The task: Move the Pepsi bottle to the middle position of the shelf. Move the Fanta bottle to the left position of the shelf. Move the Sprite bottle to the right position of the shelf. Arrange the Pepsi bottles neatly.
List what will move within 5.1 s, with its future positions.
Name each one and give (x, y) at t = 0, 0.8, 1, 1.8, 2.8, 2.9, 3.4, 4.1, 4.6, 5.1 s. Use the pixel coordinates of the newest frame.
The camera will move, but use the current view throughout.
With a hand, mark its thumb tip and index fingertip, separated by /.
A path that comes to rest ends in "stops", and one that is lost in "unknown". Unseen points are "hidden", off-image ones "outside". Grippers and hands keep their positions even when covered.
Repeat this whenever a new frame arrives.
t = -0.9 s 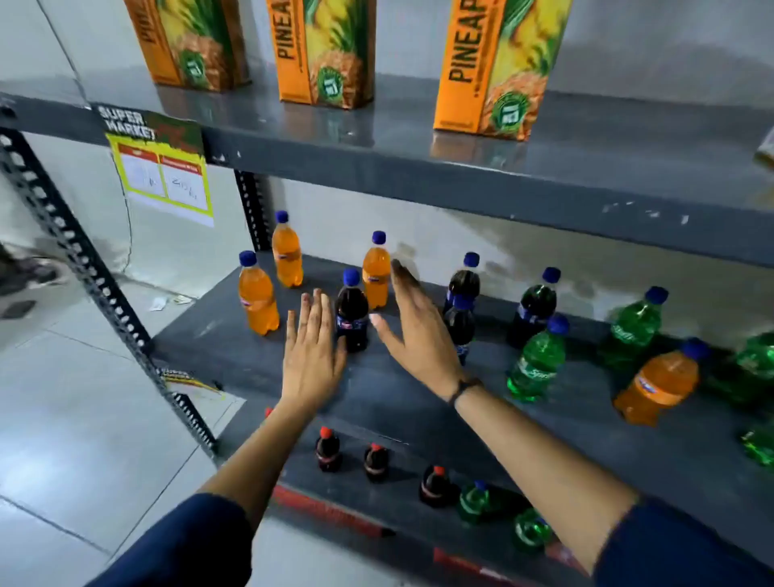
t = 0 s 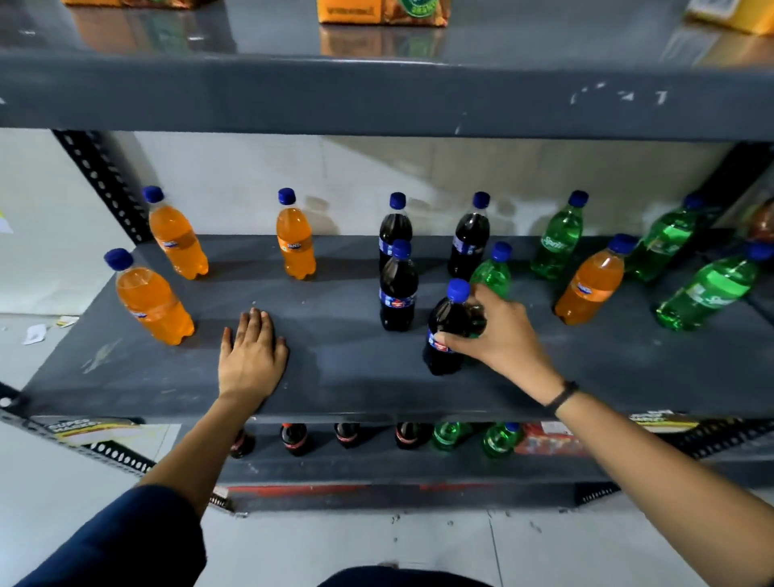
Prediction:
Pepsi bottle: (447, 332) (447, 326) (447, 326) (447, 326) (447, 326) (447, 326) (447, 326) (447, 326) (484, 296) (493, 295)
orange Fanta bottle: (593, 283) (587, 285) (584, 312) (293, 291) stops
green Sprite bottle: (491, 278) (491, 278) (491, 278) (491, 278) (491, 278) (490, 292) (602, 283) (595, 290) stops
left hand: (278, 336)/(260, 311) (275, 338)/(259, 314) (274, 338)/(258, 314) (271, 337)/(255, 311) (376, 337)/(360, 305) (375, 336)/(361, 306) (373, 336)/(360, 306) (372, 334)/(360, 307) (373, 333)/(361, 306) (414, 328)/(366, 303)
right hand: (437, 335)/(453, 295) (589, 251)/(604, 263) (570, 277)/(581, 285) (263, 259)/(290, 262) (483, 305)/(515, 258) (471, 311)/(500, 268) (579, 289)/(612, 259) (445, 384)/(482, 331) (456, 322)/(482, 301) (463, 323)/(508, 312)

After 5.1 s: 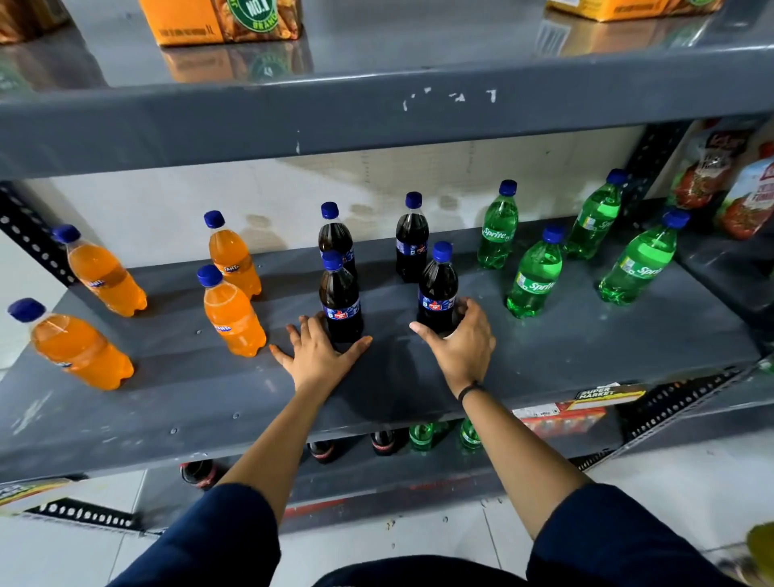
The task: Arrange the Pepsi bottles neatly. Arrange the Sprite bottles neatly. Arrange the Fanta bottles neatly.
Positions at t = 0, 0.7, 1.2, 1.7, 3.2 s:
green Sprite bottle: (535, 276) (535, 276) (535, 276) (533, 276) (483, 298)
left hand: (366, 336)/(317, 317) (361, 349)/(317, 337) (539, 344)/(497, 320) (540, 302)/(501, 296) (121, 364)/(86, 362)
right hand: (412, 325)/(457, 307) (447, 340)/(480, 315) (612, 311)/(656, 296) (603, 290)/(628, 279) (208, 344)/(252, 322)

